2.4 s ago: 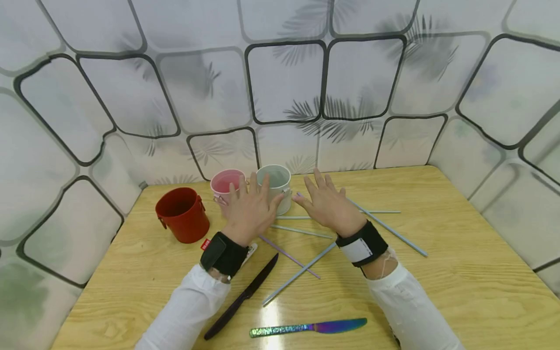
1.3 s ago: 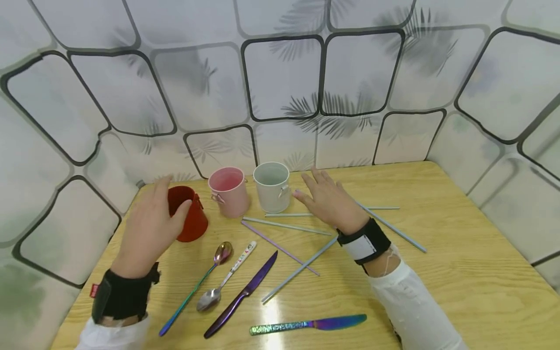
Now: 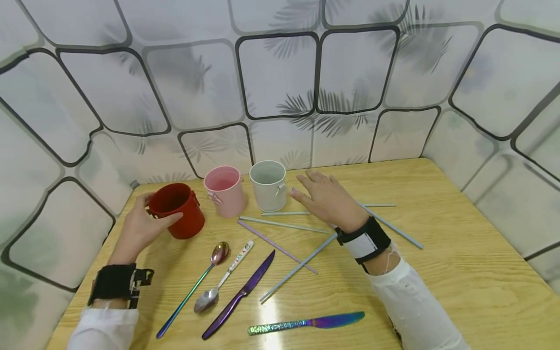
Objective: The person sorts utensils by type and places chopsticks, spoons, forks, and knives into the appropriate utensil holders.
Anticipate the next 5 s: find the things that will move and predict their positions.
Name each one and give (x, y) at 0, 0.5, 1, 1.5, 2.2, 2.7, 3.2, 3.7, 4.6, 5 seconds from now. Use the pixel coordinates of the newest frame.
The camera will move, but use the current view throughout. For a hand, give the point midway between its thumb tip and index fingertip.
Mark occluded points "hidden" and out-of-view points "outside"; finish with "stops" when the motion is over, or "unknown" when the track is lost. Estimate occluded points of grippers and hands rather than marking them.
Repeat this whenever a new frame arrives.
silver spoon with white patterned handle: (225, 277) (225, 277) (225, 277) (225, 277) (219, 285) (218, 287) (217, 289) (217, 289) (211, 286) (205, 270)

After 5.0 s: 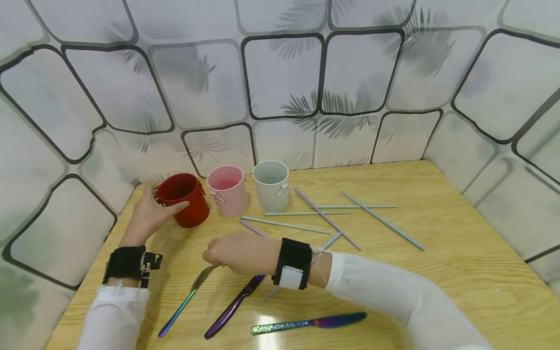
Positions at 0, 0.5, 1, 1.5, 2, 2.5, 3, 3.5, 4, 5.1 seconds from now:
silver spoon with white patterned handle: (209, 269) (195, 204) (180, 165) (179, 168) (170, 178) (168, 188) (171, 192) (170, 197) (170, 200) (163, 201)
right hand: (219, 267) (202, 213) (180, 166) (180, 173) (176, 184) (178, 192) (178, 197) (180, 199) (179, 202) (171, 213)

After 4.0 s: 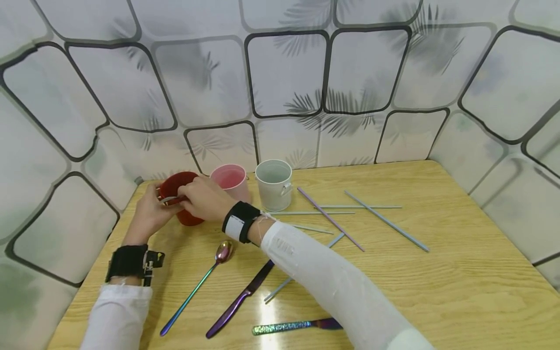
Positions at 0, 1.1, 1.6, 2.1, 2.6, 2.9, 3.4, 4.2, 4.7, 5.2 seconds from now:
right hand: (181, 201) (173, 212) (183, 257) (193, 284) (199, 290) (200, 288) (199, 286) (198, 284) (199, 279) (202, 273)

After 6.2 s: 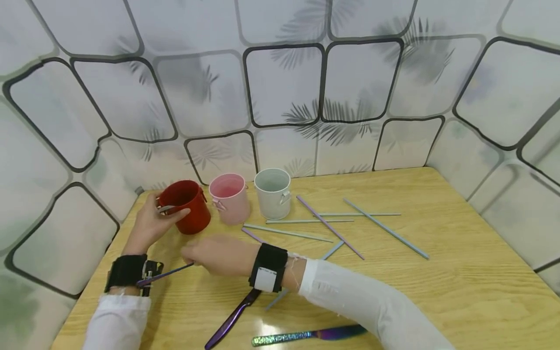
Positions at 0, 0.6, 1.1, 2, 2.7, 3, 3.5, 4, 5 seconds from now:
long iridescent spoon: (184, 267) (172, 230) (172, 180) (171, 183) (173, 198) (171, 198) (171, 206) (170, 207) (179, 193)
right hand: (195, 265) (180, 234) (179, 193) (178, 193) (179, 203) (178, 204) (175, 208) (176, 209) (197, 169)

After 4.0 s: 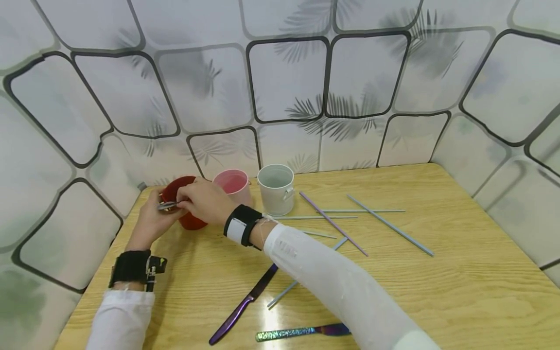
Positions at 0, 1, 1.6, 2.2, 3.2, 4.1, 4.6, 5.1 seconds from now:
long iridescent spoon: (174, 204) (185, 189) stops
left hand: (179, 198) (182, 196) (176, 195) (186, 174) (225, 185) (227, 191) stops
right hand: (179, 205) (200, 165) (222, 158) (237, 166) (259, 171) (257, 182) (244, 211) (234, 282)

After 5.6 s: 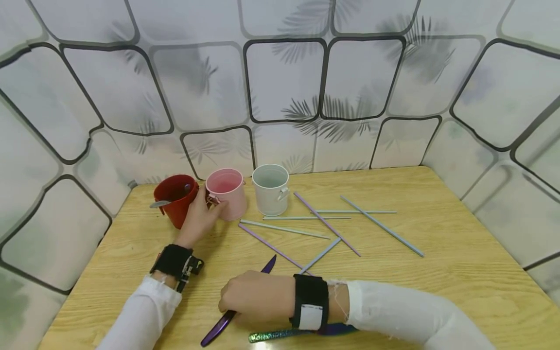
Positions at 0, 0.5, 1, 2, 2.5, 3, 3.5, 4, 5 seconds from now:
purple table knife: (233, 311) (232, 313) (230, 316) (240, 302) (239, 301) (240, 298) (228, 294) (237, 255) (237, 171)
right hand: (234, 316) (234, 313) (232, 314) (229, 317) (230, 317) (230, 314) (232, 292) (228, 261) (234, 168)

